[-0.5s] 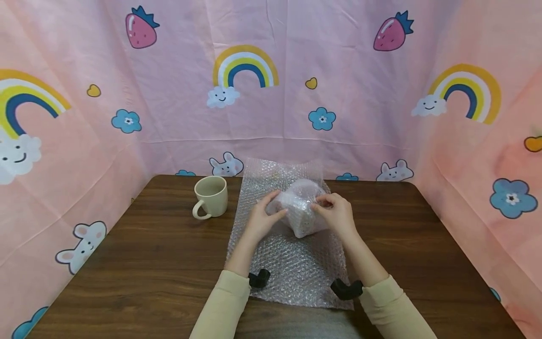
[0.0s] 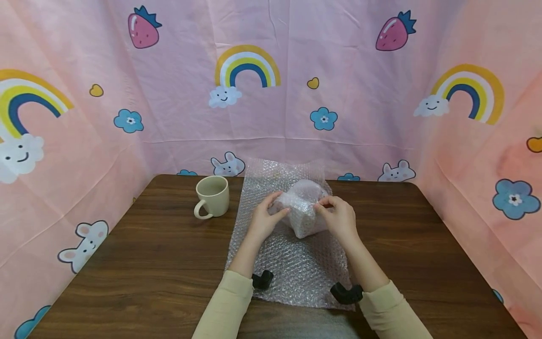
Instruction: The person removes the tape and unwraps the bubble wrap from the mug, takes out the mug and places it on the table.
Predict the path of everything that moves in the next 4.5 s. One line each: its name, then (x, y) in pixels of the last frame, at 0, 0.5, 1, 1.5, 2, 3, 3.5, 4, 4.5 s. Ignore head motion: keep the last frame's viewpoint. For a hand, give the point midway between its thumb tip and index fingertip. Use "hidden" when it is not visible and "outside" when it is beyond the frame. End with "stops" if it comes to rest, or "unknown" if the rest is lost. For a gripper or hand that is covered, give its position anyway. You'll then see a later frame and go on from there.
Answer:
left hand: (277, 199) (277, 199) (278, 200) (278, 200) (277, 199) (286, 198) (290, 198) (287, 200) (278, 206)

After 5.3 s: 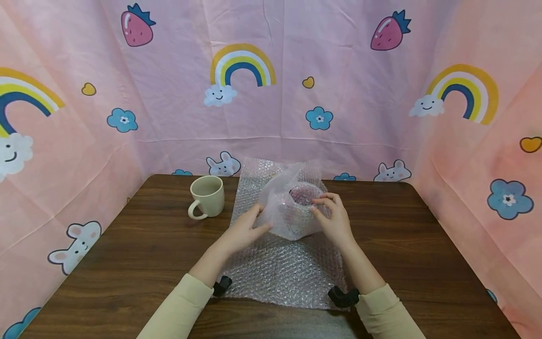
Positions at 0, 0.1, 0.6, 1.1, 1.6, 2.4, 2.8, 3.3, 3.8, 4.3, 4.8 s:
clear bubble wrap sheet: (291, 206) (291, 206) (288, 206) (286, 206) (286, 207) (286, 205) (285, 205) (286, 206) (287, 209) (287, 216) (288, 223)
left hand: (263, 216) (258, 212) (242, 211) (245, 214) (247, 212) (248, 215) (246, 219) (241, 220) (230, 214) (244, 231) (248, 243)
right hand: (302, 205) (302, 205) (302, 205) (300, 205) (300, 208) (304, 210) (314, 202) (327, 197) (332, 203) (325, 223) (320, 240)

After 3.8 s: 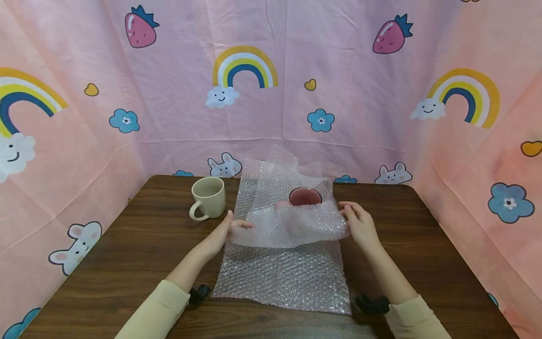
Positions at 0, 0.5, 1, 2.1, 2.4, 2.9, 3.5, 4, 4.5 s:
clear bubble wrap sheet: (288, 211) (288, 218) (289, 225) (290, 228) stops
left hand: (232, 216) (246, 233) (249, 245) (253, 254) stops
right hand: (334, 205) (327, 225) (321, 242) (320, 251) (320, 249) unknown

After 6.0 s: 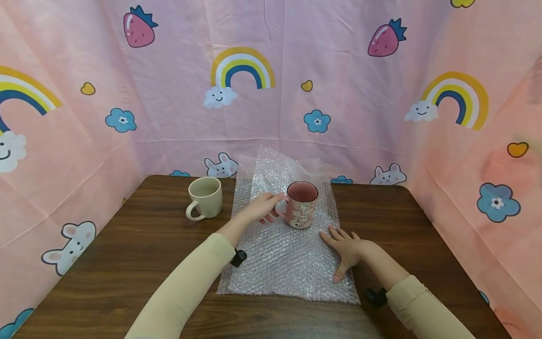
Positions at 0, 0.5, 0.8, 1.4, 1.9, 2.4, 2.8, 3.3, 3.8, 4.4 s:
pink mug with bunny pattern: (301, 205) (301, 205) (301, 205) (301, 206) (301, 205) (299, 206) (298, 206) (296, 205) (290, 204) (278, 202)
left hand: (274, 197) (274, 201) (273, 203) (274, 204) (274, 205) (271, 206) (270, 206) (267, 206) (260, 205) (252, 203)

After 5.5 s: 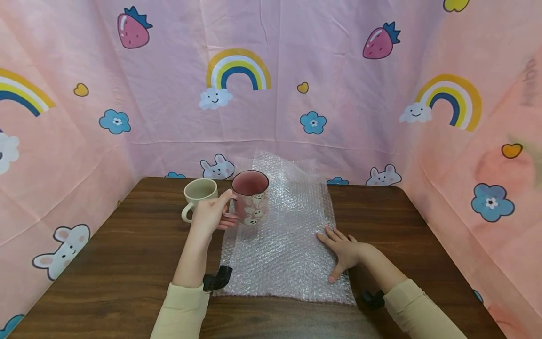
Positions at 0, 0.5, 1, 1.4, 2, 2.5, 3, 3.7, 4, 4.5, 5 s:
pink mug with bunny pattern: (251, 198) (236, 195) (213, 191) (195, 190) (172, 188) (157, 190) (150, 193) (151, 198) (152, 200) (154, 202) (156, 204)
left hand: (219, 202) (205, 201) (183, 198) (164, 198) (142, 200) (129, 202) (125, 204) (129, 207) (132, 207) (133, 209) (137, 212)

